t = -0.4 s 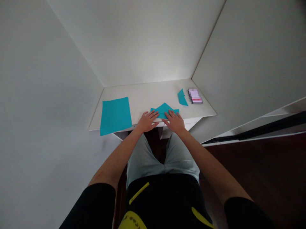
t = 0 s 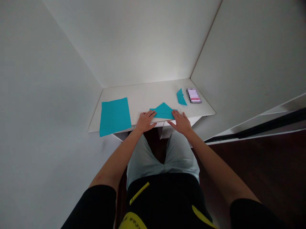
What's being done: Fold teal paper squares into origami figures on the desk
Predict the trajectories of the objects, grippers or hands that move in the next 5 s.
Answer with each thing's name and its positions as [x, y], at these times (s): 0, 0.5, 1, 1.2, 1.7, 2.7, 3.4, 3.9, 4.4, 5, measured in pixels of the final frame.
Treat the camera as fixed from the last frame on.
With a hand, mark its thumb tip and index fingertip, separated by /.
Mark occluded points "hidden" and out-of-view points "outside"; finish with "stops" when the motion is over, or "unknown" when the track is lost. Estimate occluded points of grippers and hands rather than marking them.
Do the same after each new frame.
teal paper folded into a triangular hat shape: [164, 111] [164, 116] [161, 112] [159, 117] [157, 118] [160, 117] [162, 119] [160, 114] [163, 115] [160, 112]
left hand: [156, 123]/[157, 113] [154, 123]/[155, 119] [148, 111]/[146, 113] [147, 115]/[147, 115] [147, 120]/[152, 117] [150, 118]/[152, 117] [154, 123]/[158, 118] [154, 116]/[154, 114] [153, 117]/[157, 115] [165, 126]/[162, 117]
right hand: [168, 121]/[171, 111] [177, 119]/[175, 118] [173, 109]/[175, 111] [171, 112]/[170, 112] [162, 115]/[160, 111] [166, 118]/[168, 110] [168, 123]/[168, 115] [171, 119]/[172, 111] [171, 117]/[169, 114] [170, 121]/[168, 116]

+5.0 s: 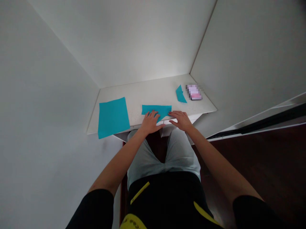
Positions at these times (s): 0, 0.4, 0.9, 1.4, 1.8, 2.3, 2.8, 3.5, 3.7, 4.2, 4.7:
teal paper folded into a triangular hat shape: [158, 111] [159, 111] [158, 110] [158, 111] [159, 116] [159, 115] [159, 115] [159, 117] [158, 119] [157, 118] [159, 120]
left hand: [164, 125]/[161, 116] [165, 123]/[165, 117] [165, 118]/[166, 116] [167, 126]/[167, 116] [151, 124]/[154, 120] [148, 122]/[152, 120] [149, 116]/[146, 111] [148, 117]/[146, 112] [147, 120]/[151, 118] [150, 124]/[153, 119] [149, 119]/[150, 118]
right hand: [169, 120]/[167, 114] [170, 118]/[168, 117] [168, 114]/[169, 113] [169, 121]/[168, 116] [168, 116]/[169, 112] [168, 115]/[170, 111] [168, 115]/[169, 111] [167, 113]/[162, 108] [167, 114]/[164, 113] [154, 126]/[154, 115] [166, 123]/[166, 114]

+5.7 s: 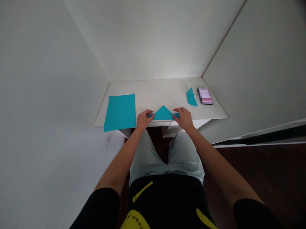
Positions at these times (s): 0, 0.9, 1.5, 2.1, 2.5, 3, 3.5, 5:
left hand: [154, 115]/[153, 112] [155, 124]/[159, 119] [157, 120]/[159, 119] [158, 120]/[162, 113] [159, 120]/[162, 114] [159, 120]/[162, 114] [159, 120]/[162, 113] [159, 118]/[160, 118]
right hand: [173, 115]/[172, 111] [166, 124]/[166, 119] [166, 124]/[166, 119] [167, 115]/[162, 114] [175, 110]/[178, 107] [176, 111]/[175, 108] [178, 117]/[177, 111] [177, 118]/[177, 114]

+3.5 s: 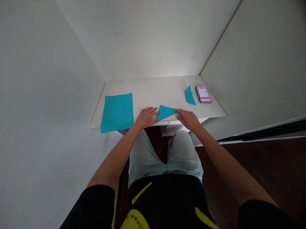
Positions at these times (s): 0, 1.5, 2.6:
left hand: [158, 119]/[160, 113] [157, 118]/[158, 117] [158, 111]/[157, 104]
right hand: [177, 116]/[175, 110] [176, 117]/[175, 113] [166, 110]/[162, 98]

